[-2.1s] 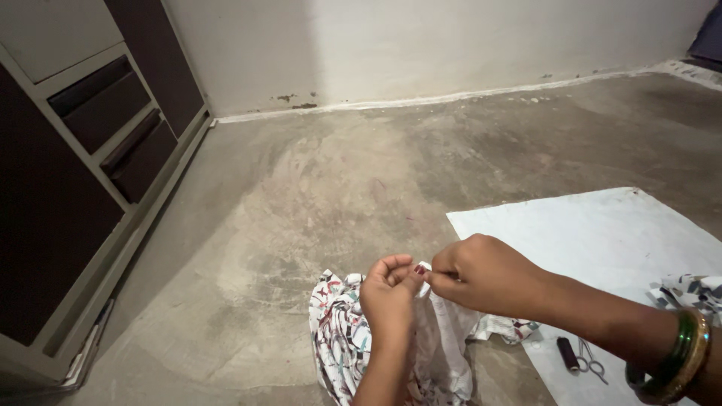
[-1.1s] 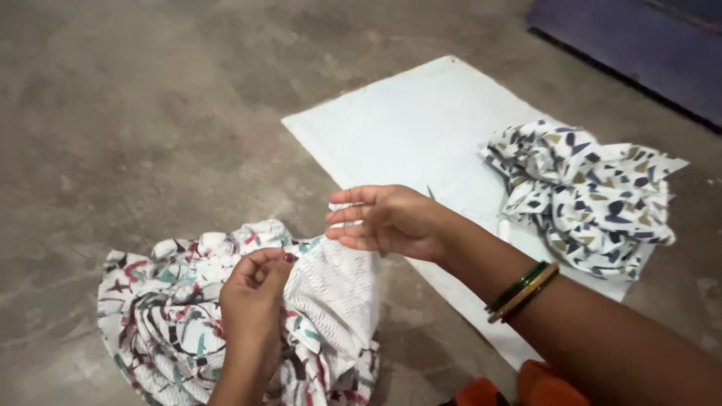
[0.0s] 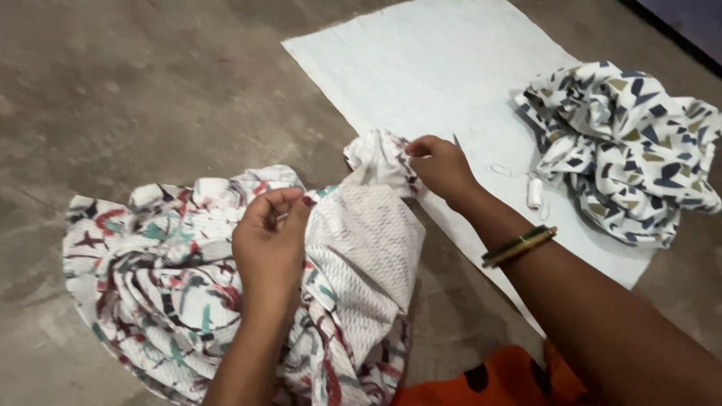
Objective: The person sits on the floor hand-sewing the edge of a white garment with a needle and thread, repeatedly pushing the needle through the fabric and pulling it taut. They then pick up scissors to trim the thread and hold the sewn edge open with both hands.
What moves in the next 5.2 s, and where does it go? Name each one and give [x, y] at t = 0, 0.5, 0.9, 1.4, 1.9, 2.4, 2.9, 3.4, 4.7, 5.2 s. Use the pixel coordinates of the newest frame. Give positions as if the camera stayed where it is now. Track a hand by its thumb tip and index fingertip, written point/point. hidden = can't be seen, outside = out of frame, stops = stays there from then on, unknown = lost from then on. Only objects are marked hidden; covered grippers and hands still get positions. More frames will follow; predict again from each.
white garment with red and teal print: [237, 288] [240, 289] [246, 284] [256, 271] [256, 276] [278, 277] [283, 273] [286, 274] [284, 276] [286, 282]
metal scissors: [458, 144] [458, 144] [458, 144] [463, 177] [462, 179] [277, 187] [296, 230] [272, 226] [259, 217] [248, 229]
left hand: [304, 199]/[301, 194] [325, 206]/[323, 198] [327, 209]/[326, 201] [328, 205]/[330, 195] [323, 202]/[327, 187] [274, 195]/[272, 181] [272, 194]/[268, 178] [273, 201]/[271, 177] [287, 196]/[257, 164] [285, 195]/[257, 163]
right hand: [407, 159]/[404, 148] [467, 201]/[479, 199] [462, 197]/[481, 206] [463, 207]/[482, 209] [465, 176]/[460, 190] [366, 214]/[370, 228] [379, 246]/[389, 265] [382, 250]/[405, 252] [377, 245]/[405, 240] [380, 252]/[419, 243]

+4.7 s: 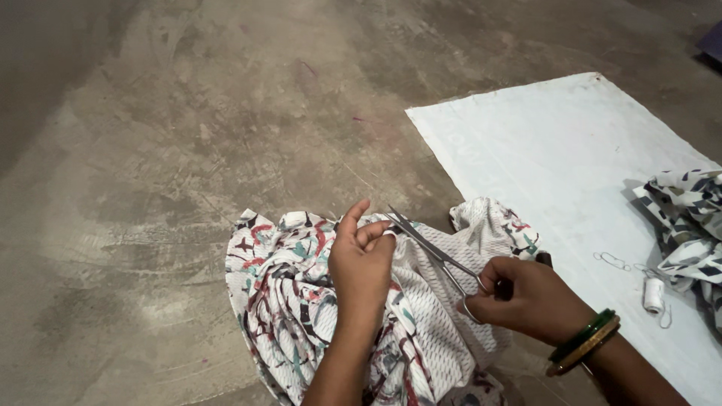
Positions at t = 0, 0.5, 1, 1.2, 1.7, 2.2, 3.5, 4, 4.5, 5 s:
metal scissors: [434, 255] [442, 261] [452, 264] [458, 265] [441, 254] [411, 238] [433, 246] [425, 244] stops
left hand: [388, 237]/[366, 203] [387, 235]/[366, 202] [383, 236]/[369, 204] [384, 236]/[370, 202] [383, 234]/[369, 203] [367, 233]/[329, 199] [384, 234]/[361, 199] stops
right hand: [463, 302]/[494, 304] [467, 310]/[510, 311] [489, 308]/[528, 313] [497, 305]/[529, 313] [473, 294]/[504, 299] [433, 279]/[473, 275] [466, 289]/[497, 285] [459, 294]/[487, 286] [447, 298]/[482, 289] [451, 294]/[485, 295]

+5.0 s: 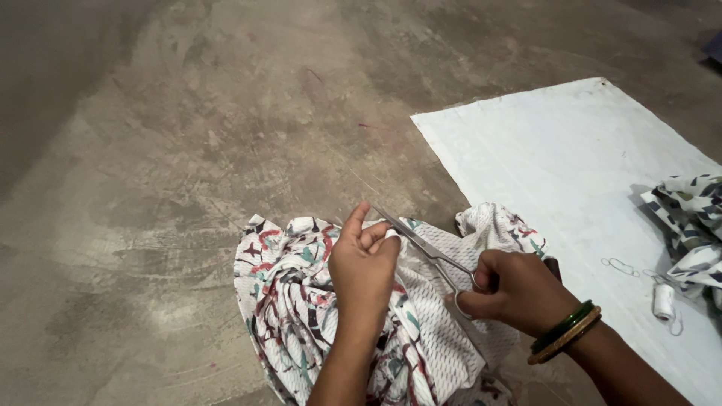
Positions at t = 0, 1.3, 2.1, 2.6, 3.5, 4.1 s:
metal scissors: [426, 250] hidden hidden [467, 208] stops
left hand: [391, 239]/[362, 204] [390, 229]/[376, 206] [386, 249]/[390, 233] [351, 231]/[352, 232] [335, 231]/[337, 224] [342, 232]/[341, 225]
right hand: [457, 299]/[491, 300] [461, 202]/[456, 199] [463, 195]/[474, 195] [475, 229]/[490, 240] [446, 252]/[466, 247] [451, 227]/[456, 216]

